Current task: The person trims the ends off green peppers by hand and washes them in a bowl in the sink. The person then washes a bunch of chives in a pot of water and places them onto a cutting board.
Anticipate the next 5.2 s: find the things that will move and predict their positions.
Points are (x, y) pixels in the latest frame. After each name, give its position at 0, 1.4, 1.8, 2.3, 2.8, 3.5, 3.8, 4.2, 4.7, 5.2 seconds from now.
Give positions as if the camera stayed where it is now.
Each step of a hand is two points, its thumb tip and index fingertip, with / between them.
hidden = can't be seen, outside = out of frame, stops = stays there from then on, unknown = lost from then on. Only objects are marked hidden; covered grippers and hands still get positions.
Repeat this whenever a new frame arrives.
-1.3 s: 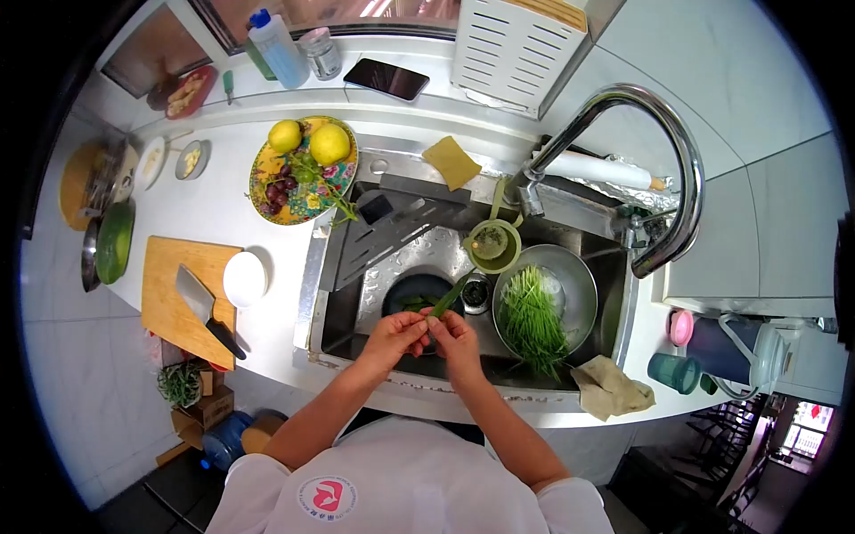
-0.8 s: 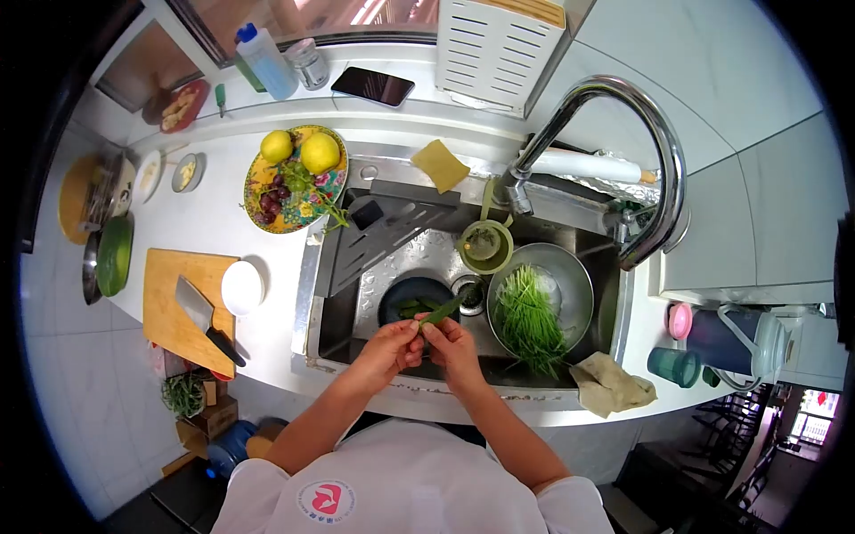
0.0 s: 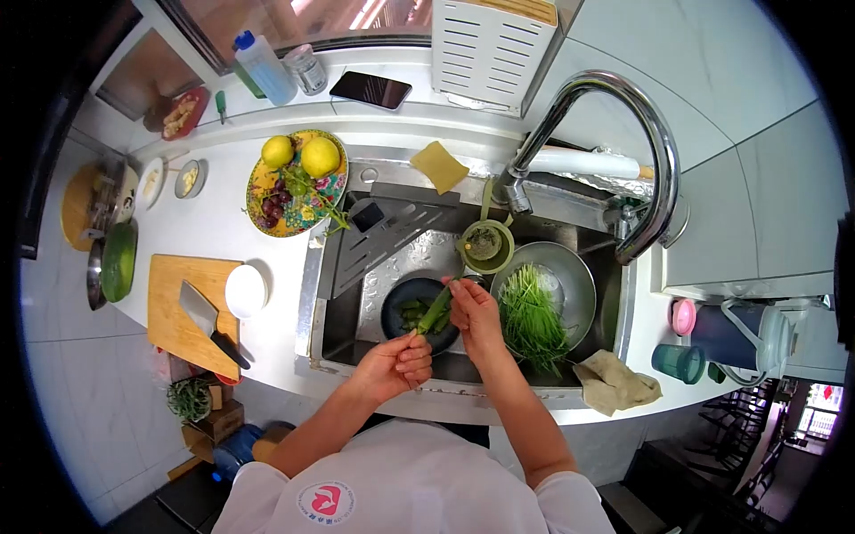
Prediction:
long green pepper: (434, 311) (438, 309) (436, 309) (437, 309) (439, 313) (426, 330) (439, 320) hidden hidden hidden
left hand: (415, 329)/(406, 346) (414, 324)/(419, 339) (416, 325)/(417, 343) (417, 330)/(418, 346) (420, 339)/(417, 349) (410, 335)/(417, 358) (417, 333)/(422, 358) (407, 314)/(399, 318) (406, 312)/(409, 302) (427, 329)/(422, 319)
right hand: (458, 284)/(447, 280) (430, 326)/(423, 326) (432, 328)/(430, 325) (429, 331)/(427, 328) (424, 325)/(420, 324) (444, 304)/(436, 309) (430, 325)/(425, 331) (446, 319)/(464, 325) (450, 308)/(453, 298) (429, 316)/(429, 318)

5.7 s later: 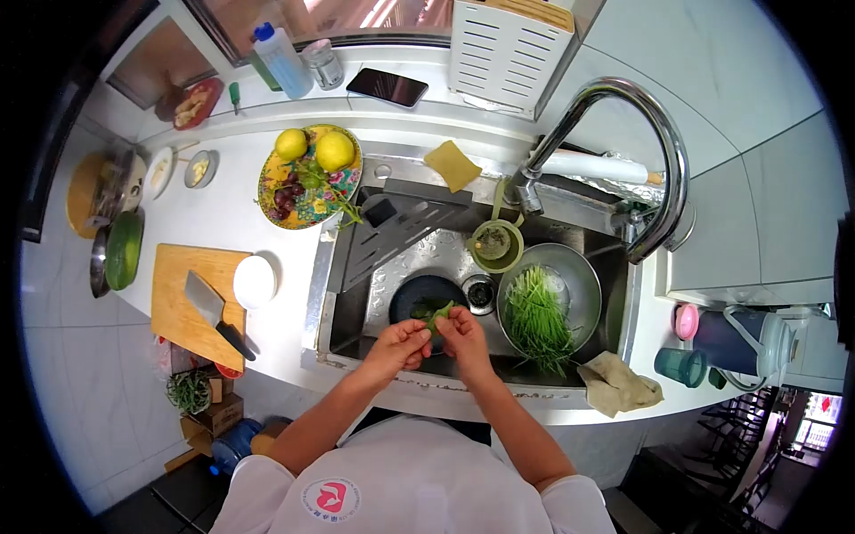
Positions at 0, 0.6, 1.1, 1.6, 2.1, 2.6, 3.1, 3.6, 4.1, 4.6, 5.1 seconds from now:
small green pepper: (438, 316) (407, 306) (390, 310) (391, 309) (392, 310) (391, 310) (393, 311) (427, 304) (444, 308) (445, 319) (444, 320)
left hand: (427, 332)/(432, 334) (403, 319)/(411, 323) (387, 323)/(395, 327) (387, 321)/(396, 325) (387, 321)/(394, 326) (387, 322)/(395, 327) (390, 321)/(397, 326) (419, 318)/(427, 319) (433, 326)/(441, 324) stops
right hand: (442, 316)/(444, 320) (443, 304)/(444, 303) (434, 317)/(433, 310) (432, 310)/(425, 305) (424, 310)/(425, 307) (420, 322)/(420, 316) (418, 318)/(419, 314) (424, 316)/(428, 314) (443, 317)/(449, 306) stops

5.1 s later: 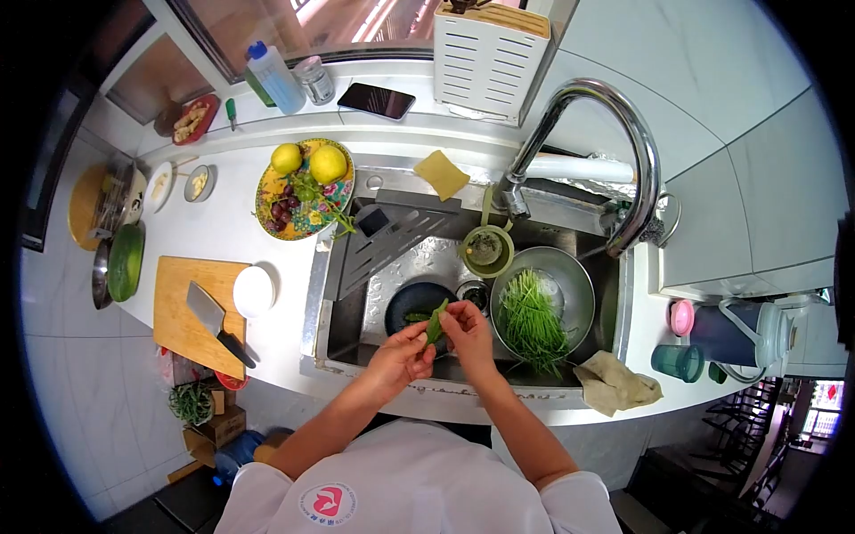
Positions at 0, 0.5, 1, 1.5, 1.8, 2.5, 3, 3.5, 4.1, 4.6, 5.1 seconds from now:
left hand: (424, 333)/(438, 324) (417, 324)/(435, 316) (421, 326)/(437, 323) (416, 323)/(423, 334) (415, 322)/(423, 335) (413, 313)/(417, 347) (416, 323)/(413, 338) (425, 337)/(420, 344) (427, 338)/(421, 344) (413, 313)/(409, 316) (411, 327)/(410, 316)
right hand: (438, 321)/(445, 310) (441, 314)/(436, 307) (439, 317)/(439, 310) (441, 315)/(439, 305) (437, 314)/(433, 308) (426, 319)/(425, 317) (426, 324)/(425, 327) (431, 332)/(431, 339) (437, 331)/(435, 342) (445, 297)/(442, 295) (445, 303)/(441, 296)

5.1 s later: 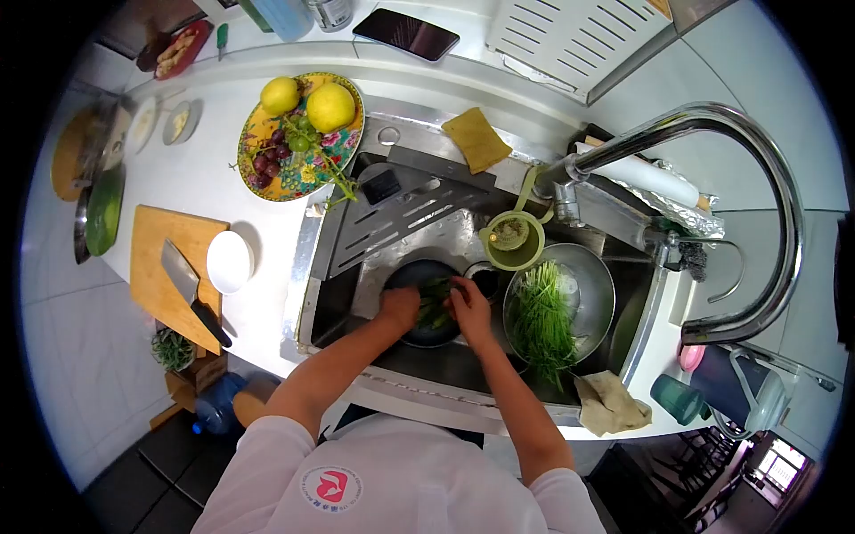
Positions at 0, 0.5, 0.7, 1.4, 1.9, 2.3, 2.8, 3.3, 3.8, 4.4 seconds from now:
left hand: (410, 309)/(410, 296) (406, 313)/(406, 300) (403, 322)/(396, 305) (433, 327)/(431, 322) (425, 328)/(440, 329) (419, 311)/(436, 326) (426, 310)/(433, 329) (414, 309)/(430, 319) (418, 315)/(434, 323) (420, 319)/(431, 330)
right hand: (453, 292)/(450, 281) (474, 322)/(472, 313) (462, 329)/(464, 316) (439, 354)/(446, 335) (445, 354)/(446, 345) (442, 350)/(418, 347) (428, 351)/(421, 329) (447, 341)/(430, 355) (443, 336)/(428, 356) (436, 339)/(424, 366)

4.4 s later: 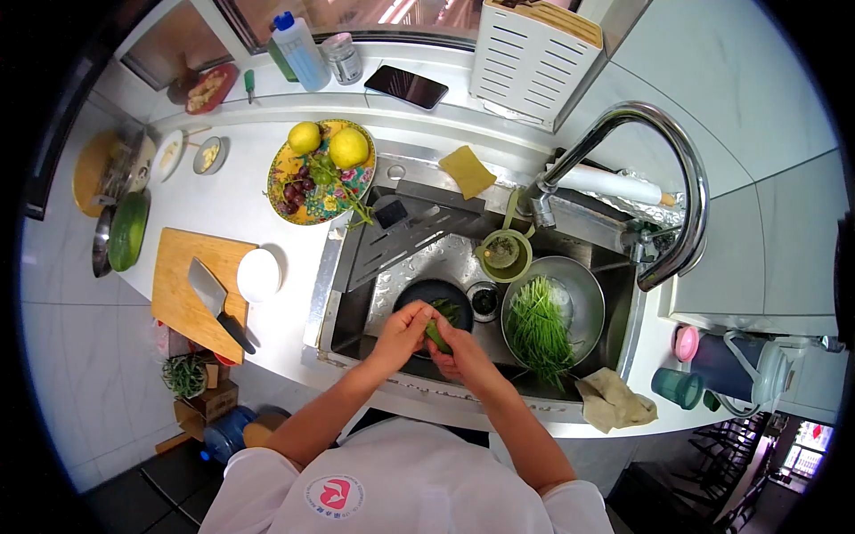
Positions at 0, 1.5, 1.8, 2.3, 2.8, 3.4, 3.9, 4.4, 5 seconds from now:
green pepper: (436, 334) (456, 357) (414, 344) (402, 366) (416, 393) (428, 368) (435, 350) (468, 345) hidden
left hand: (428, 310)/(437, 321) (443, 340)/(453, 341) (413, 327)/(417, 329) (389, 340)/(408, 352) (413, 369)/(403, 376) (440, 358)/(430, 359) (430, 340)/(426, 360) (419, 326)/(420, 320) (418, 328)/(418, 323)
right hand: (441, 324)/(432, 349) (458, 336)/(453, 370) (428, 342)/(417, 362) (408, 372)/(398, 383) (416, 374)/(414, 401) (436, 344)/(432, 367) (445, 343)/(451, 350) (480, 333)/(483, 346) (456, 329)/(467, 329)

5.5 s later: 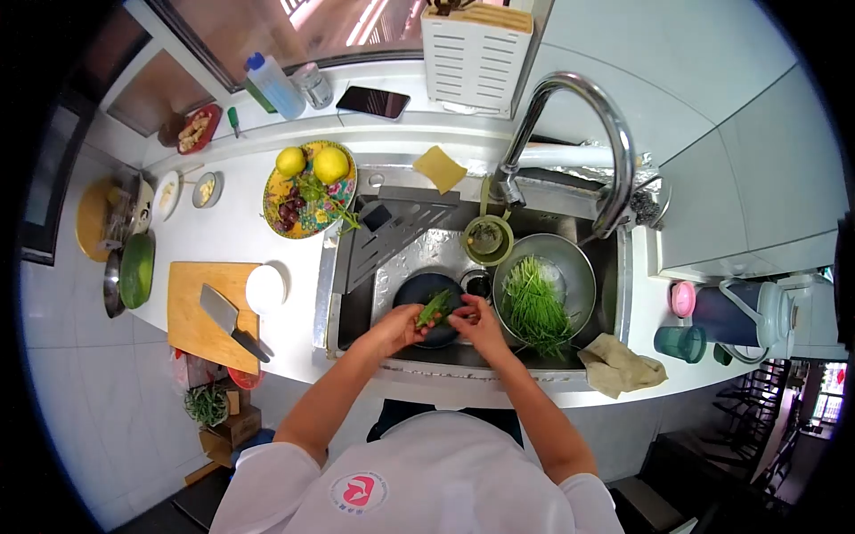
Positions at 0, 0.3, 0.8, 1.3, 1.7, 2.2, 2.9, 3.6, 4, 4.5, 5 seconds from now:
thick green pepper: (432, 310) (448, 310) (430, 318) (432, 344) (437, 356) (440, 354) (446, 349) (443, 353) (451, 346) (454, 346) (442, 350)
left hand: (425, 311)/(435, 318) (430, 304)/(450, 304) (414, 318)/(425, 340) (418, 330)/(438, 358) (421, 331)/(427, 377) (423, 327)/(420, 386) (427, 337)/(432, 380) (434, 338)/(427, 386) (429, 332)/(429, 374) (434, 334)/(429, 376) (437, 330)/(422, 345)
right hand: (454, 321)/(462, 305) (436, 328)/(445, 299) (431, 330)/(425, 314) (445, 317)/(447, 306) (437, 342)/(444, 304) (448, 338)/(453, 309) (444, 351)/(448, 329) (450, 344)/(454, 331) (447, 349)/(450, 340) (458, 337)/(454, 341) (433, 373)/(453, 361)

